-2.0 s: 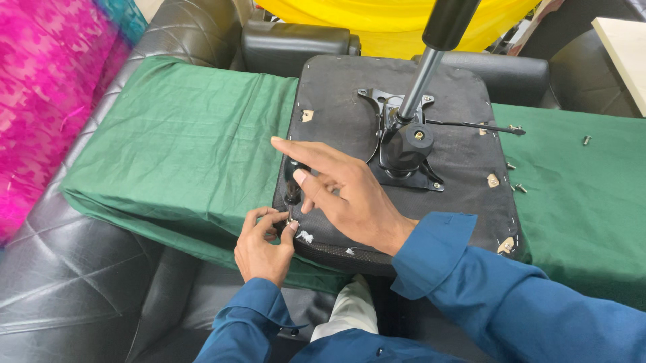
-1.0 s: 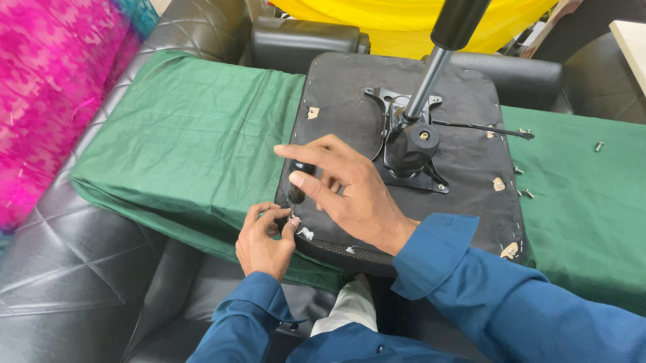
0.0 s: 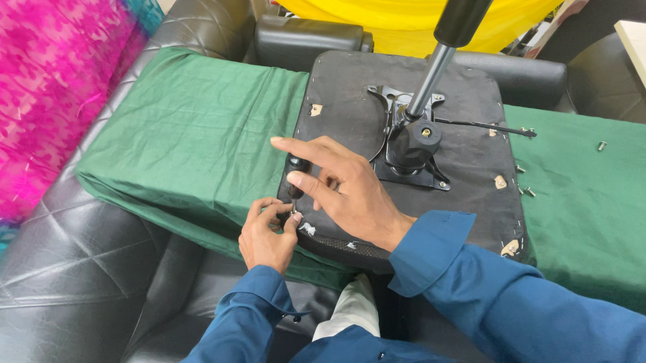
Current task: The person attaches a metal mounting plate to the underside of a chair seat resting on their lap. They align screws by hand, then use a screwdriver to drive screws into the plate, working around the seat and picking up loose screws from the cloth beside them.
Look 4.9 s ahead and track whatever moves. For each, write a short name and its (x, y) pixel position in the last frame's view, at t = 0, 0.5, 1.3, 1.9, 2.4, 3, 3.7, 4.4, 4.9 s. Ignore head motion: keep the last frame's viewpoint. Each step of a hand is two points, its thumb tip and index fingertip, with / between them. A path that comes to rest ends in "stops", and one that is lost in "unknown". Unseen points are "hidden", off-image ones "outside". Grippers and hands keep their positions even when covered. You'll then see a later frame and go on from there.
black-handled screwdriver: (296, 183) (303, 180) stops
right hand: (297, 180)/(278, 141) (310, 172)/(293, 128) (320, 168)/(303, 135) (314, 170)/(300, 128) (308, 171)/(294, 139) (299, 174)/(289, 141) (308, 165)/(293, 126) (308, 171)/(290, 138) (307, 172)/(293, 141)

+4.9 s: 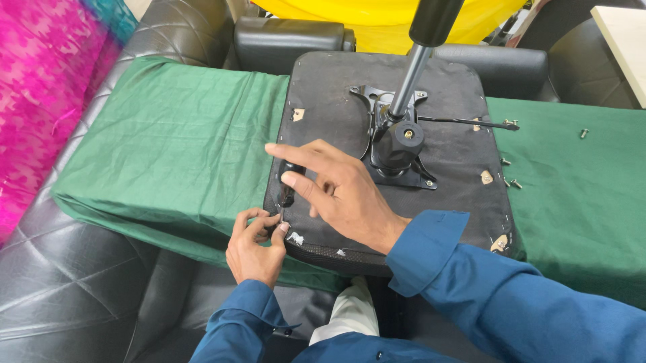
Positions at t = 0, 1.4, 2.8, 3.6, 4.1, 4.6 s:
black-handled screwdriver: (287, 190) (274, 196) (282, 191) (496, 162) (437, 169) (437, 169)
small silver screw: (281, 223) (279, 223) (277, 223) (276, 209) hidden hidden
left hand: (285, 226)/(278, 219) (284, 227)/(277, 221) (282, 226)/(275, 218) (282, 226)/(276, 225) (303, 197)/(281, 176) (306, 190)/(284, 172)
right hand: (289, 183)/(272, 152) (276, 194)/(249, 160) (280, 190)/(268, 154) (516, 160)/(544, 152) (482, 173)/(488, 173) (503, 185)/(502, 170)

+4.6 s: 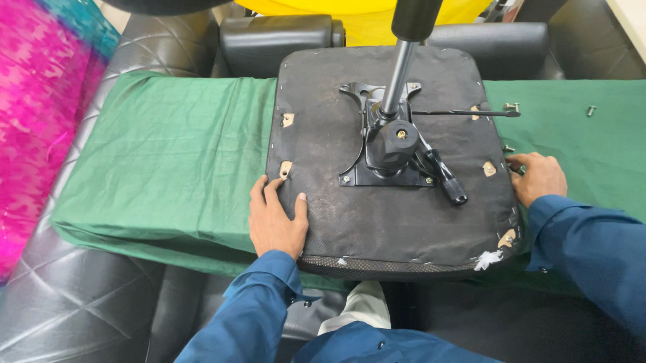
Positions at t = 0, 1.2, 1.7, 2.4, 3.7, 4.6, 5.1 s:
black-handled screwdriver: (438, 168) (438, 168) (453, 158) (416, 115) (368, 137) (335, 123) (295, 119)
small silver screw: (521, 169) (307, 160) (282, 167) (280, 173) (283, 172) (282, 167) (282, 165)
left hand: (303, 197)/(279, 180) (303, 154)/(298, 150) (282, 168)/(278, 164) (278, 168)/(273, 169) (281, 169)/(273, 165) (285, 176)/(284, 173) (282, 171)/(280, 165)
right hand: (510, 172)/(509, 157) (412, 162)/(411, 147) (465, 175)/(473, 159) (438, 70)/(452, 38) (362, 133)/(371, 91) (334, 117)/(343, 78) (295, 113)/(297, 71)

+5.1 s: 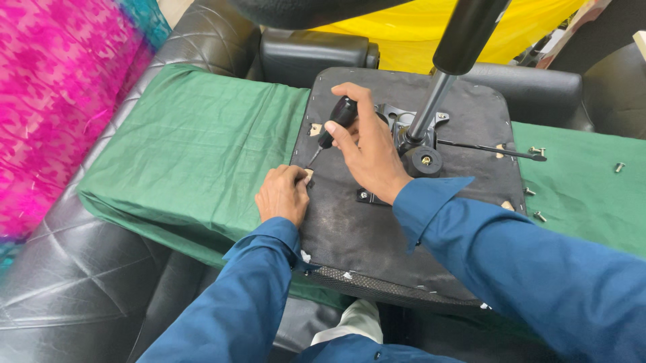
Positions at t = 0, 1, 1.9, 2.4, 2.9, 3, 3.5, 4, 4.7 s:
black-handled screwdriver: (330, 133) (326, 139) (318, 141) (319, 141) (313, 145) (311, 145) (319, 140) stops
right hand: (331, 127)/(339, 89) (323, 135)/(328, 97) (318, 135)/(313, 96) (315, 123)/(306, 97) (317, 122)/(298, 99) (312, 127)/(300, 107) (324, 120)/(312, 102) (309, 128)/(301, 101) (321, 116)/(315, 100)

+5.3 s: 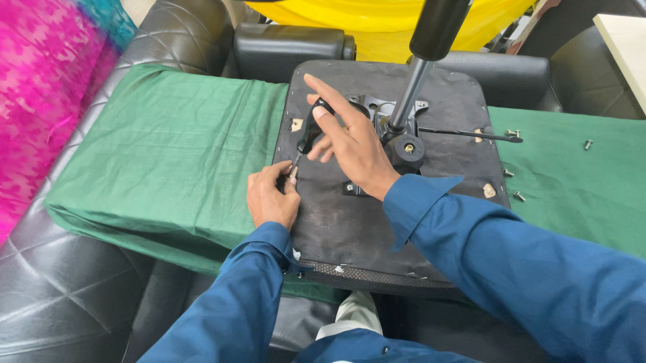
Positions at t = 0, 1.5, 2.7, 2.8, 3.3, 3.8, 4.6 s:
black-handled screwdriver: (308, 138) (309, 141) (297, 146) (304, 143) (314, 134) stops
right hand: (318, 114)/(307, 87) (311, 127)/(299, 87) (296, 141)/(284, 110) (298, 133)/(290, 98) (321, 116)/(313, 81) (317, 121)/(304, 89) (318, 117)/(308, 83)

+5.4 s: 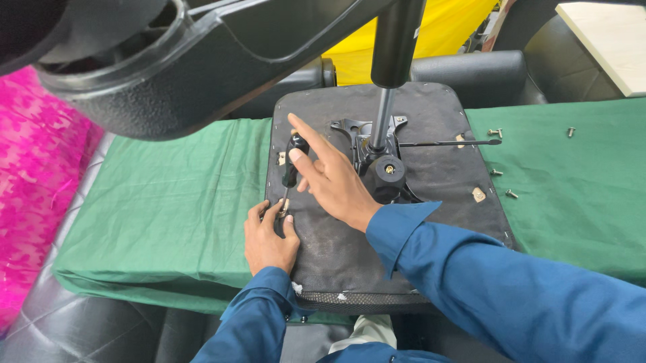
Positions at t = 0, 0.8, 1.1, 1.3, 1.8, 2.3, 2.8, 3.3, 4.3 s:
black-handled screwdriver: (291, 171) (294, 167) (283, 181) (287, 176) (278, 179) (280, 179) (283, 178) (283, 179) (294, 180)
right hand: (291, 158)/(289, 117) (304, 146)/(294, 117) (281, 166)/(265, 141) (293, 161)/(277, 129) (276, 162)/(259, 137) (279, 164)/(264, 138) (282, 166)/(269, 137) (279, 166)/(268, 136) (294, 173)/(289, 142)

